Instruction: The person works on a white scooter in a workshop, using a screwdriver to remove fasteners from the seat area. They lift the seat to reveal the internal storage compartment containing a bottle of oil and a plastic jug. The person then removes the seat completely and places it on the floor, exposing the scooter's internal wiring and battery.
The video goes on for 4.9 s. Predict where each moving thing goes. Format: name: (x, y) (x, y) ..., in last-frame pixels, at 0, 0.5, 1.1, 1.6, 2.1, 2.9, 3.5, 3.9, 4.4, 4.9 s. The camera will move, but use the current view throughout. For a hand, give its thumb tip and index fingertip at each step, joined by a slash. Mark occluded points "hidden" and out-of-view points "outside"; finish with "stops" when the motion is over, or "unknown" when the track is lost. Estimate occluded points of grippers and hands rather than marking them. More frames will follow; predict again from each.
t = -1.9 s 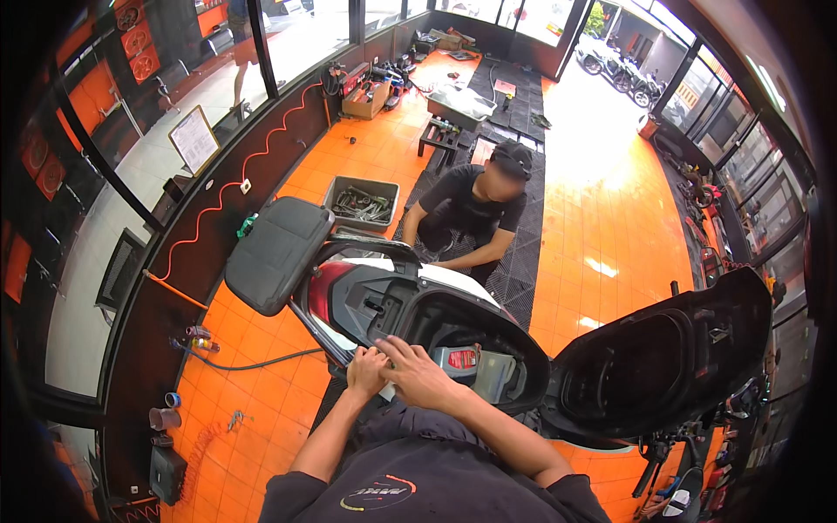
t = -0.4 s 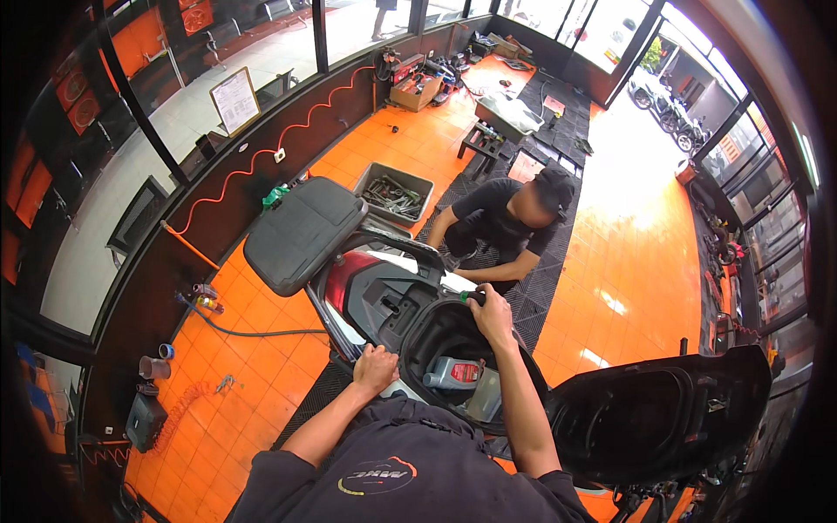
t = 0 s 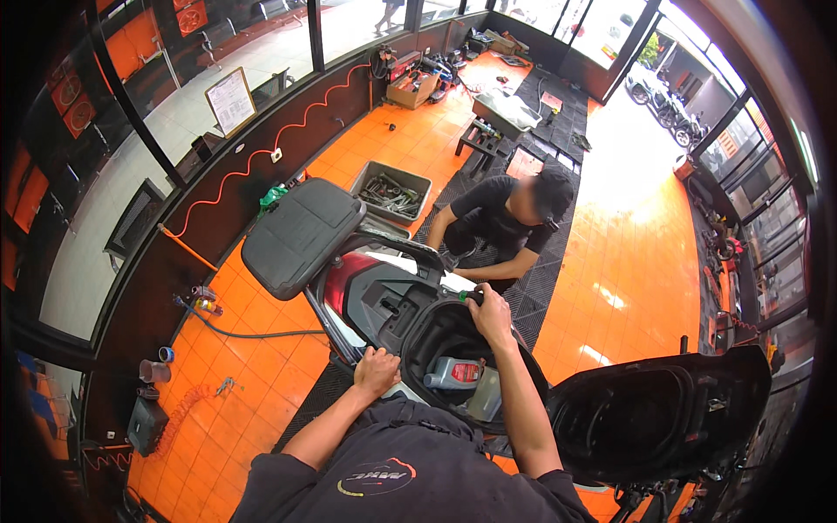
green and black screwdriver: (467, 295) (465, 289) (459, 284) (460, 282) (462, 282) (446, 281) (453, 272) (449, 274) (444, 277) hidden
right hand: (468, 300)/(479, 289) (469, 296)/(478, 282) (456, 281)/(473, 281) (462, 292)/(462, 278) (468, 296)/(473, 284) (442, 294)/(451, 272) (450, 269)/(464, 260) (462, 277)/(477, 264) (449, 279)/(462, 266) (464, 277)/(471, 260)

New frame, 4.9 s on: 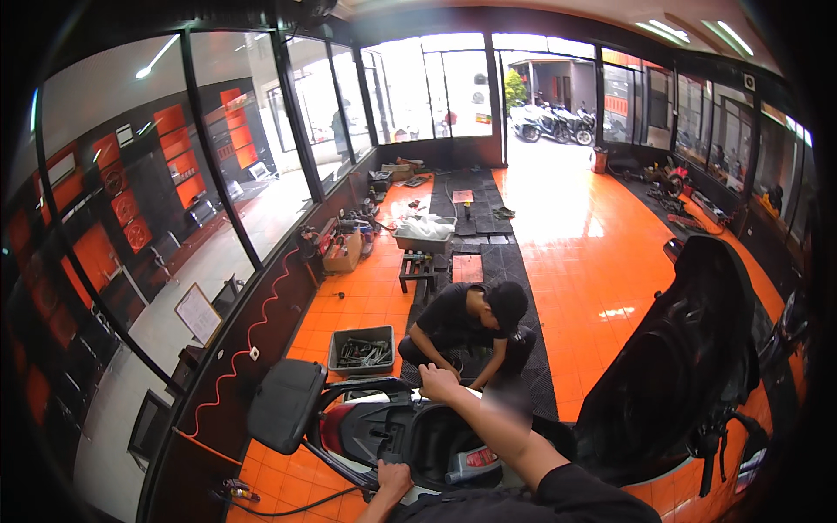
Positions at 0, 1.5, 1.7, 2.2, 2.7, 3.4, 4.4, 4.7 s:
left hand: (410, 480)/(404, 477) (388, 478)/(385, 478) (401, 482)/(397, 477) (413, 476)/(403, 476) (391, 446)/(400, 455) (422, 408)/(417, 403) (422, 411)/(415, 407) (418, 410)/(412, 407)
right hand: (424, 388)/(424, 372) (398, 387)/(399, 376) (406, 390)/(406, 377) (412, 388)/(416, 380) (422, 385)/(432, 368) (420, 393)/(431, 375) (420, 391)/(419, 370) (419, 389)/(419, 368)

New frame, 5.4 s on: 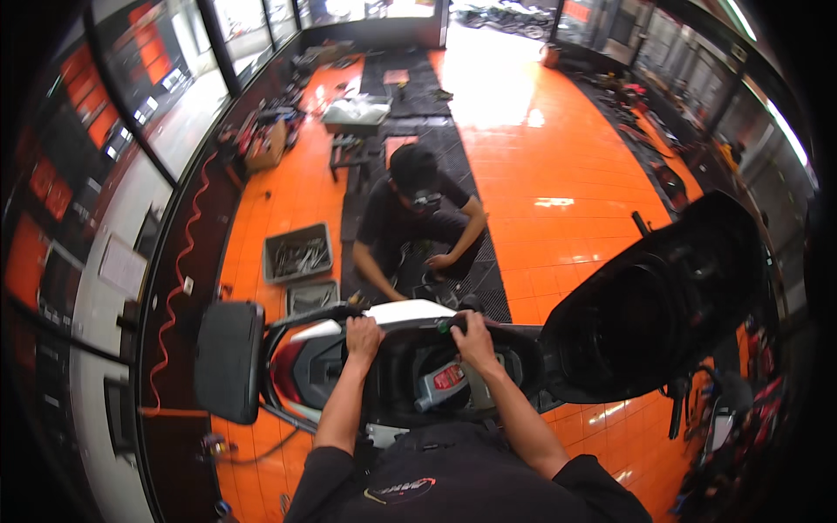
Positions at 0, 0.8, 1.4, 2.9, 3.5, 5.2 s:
green and black screwdriver: (447, 324) (458, 317) (451, 313) (447, 302) (447, 312) hidden
left hand: (378, 326)/(370, 328) (383, 329)/(395, 336) (433, 331)/(429, 328) (440, 326)/(435, 321) (436, 324)/(431, 324) (430, 330)/(433, 337)
right hand: (453, 329)/(460, 316) (464, 318)/(470, 307) (449, 313)/(462, 302) (447, 301)/(460, 288) (444, 303)/(456, 286) outside

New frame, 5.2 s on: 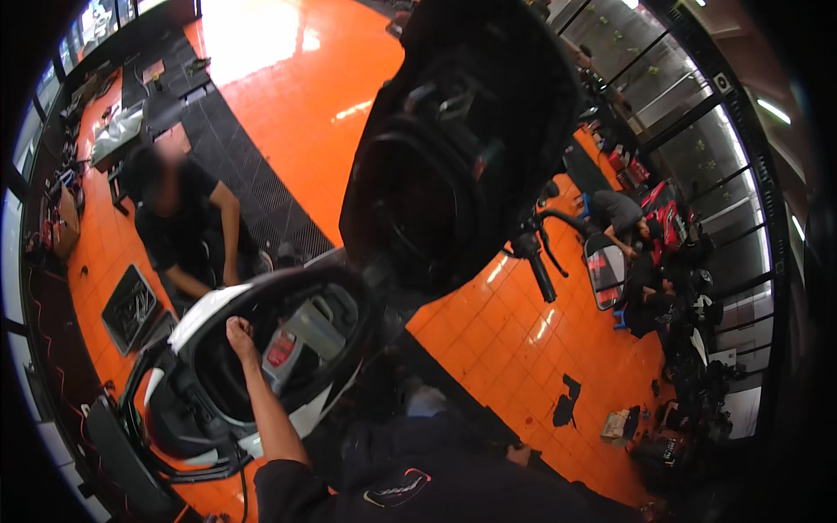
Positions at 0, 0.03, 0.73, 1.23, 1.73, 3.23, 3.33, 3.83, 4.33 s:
green and black screwdriver: hidden hidden (530, 347) hidden hidden (370, 277) stops
left hand: (233, 314)/(240, 318) (239, 319)/(245, 325) (278, 349)/(281, 350) (284, 314)/(272, 320) (304, 312)/(315, 324) (286, 377)/(281, 379) (284, 380)/(280, 385) (280, 392)/(280, 398) (281, 392)/(280, 399)
right hand: (506, 442)/(515, 439) (508, 443)/(517, 440) (535, 350)/(540, 344) (508, 415)/(513, 408) (533, 411)/(537, 403) (384, 285)/(382, 269) (378, 277)/(378, 263) stops

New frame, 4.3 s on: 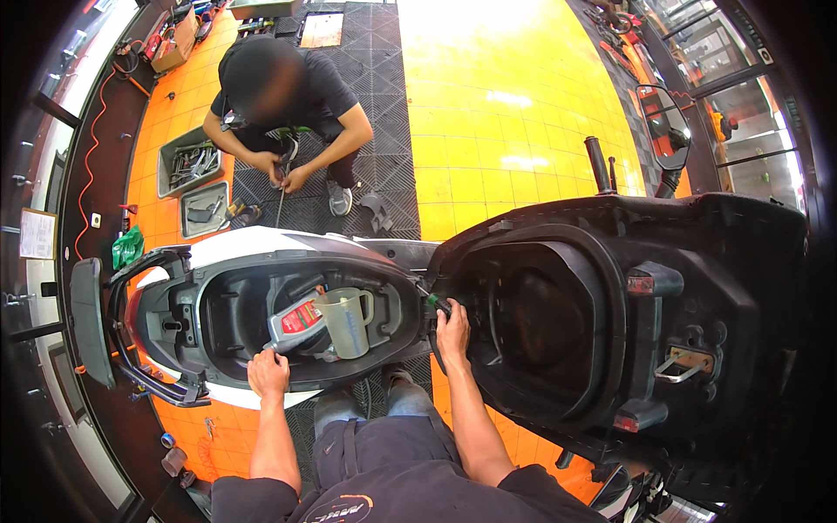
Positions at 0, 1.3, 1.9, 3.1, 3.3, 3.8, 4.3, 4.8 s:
green and black screwdriver: (433, 301) (430, 292) hidden (433, 285) (430, 283) (433, 282) (433, 279) (426, 281)
right hand: (440, 310)/(450, 299) (428, 301)/(440, 299) (415, 281)/(431, 269) (438, 287)/(452, 272) (436, 284)/(451, 271) (436, 274)/(453, 265) (437, 275)/(454, 265) (432, 277)/(446, 268)

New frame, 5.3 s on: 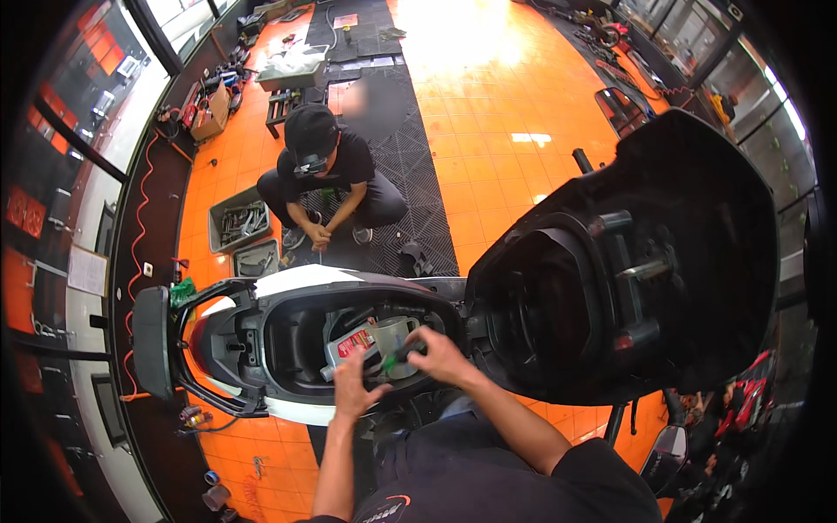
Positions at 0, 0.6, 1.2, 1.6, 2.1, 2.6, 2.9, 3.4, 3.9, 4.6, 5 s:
green and black screwdriver: (392, 360) (346, 509) (343, 516) (341, 520) outside (341, 522) outside outside (340, 518) (473, 332) (466, 321)
left hand: (383, 383)/(366, 356) (363, 514)/(357, 522) outside outside outside outside outside outside outside (445, 336)/(452, 319) (446, 316)/(454, 310)
right hand: (413, 355)/(412, 340) (451, 309)/(456, 309) (452, 307)/(457, 308) (456, 304)/(459, 305) (455, 308)/(461, 306) (456, 308)/(461, 304) (456, 307)/(461, 305) (454, 306)/(459, 306) (462, 302)/(463, 304) (476, 343)/(483, 330) (469, 330)/(476, 320)

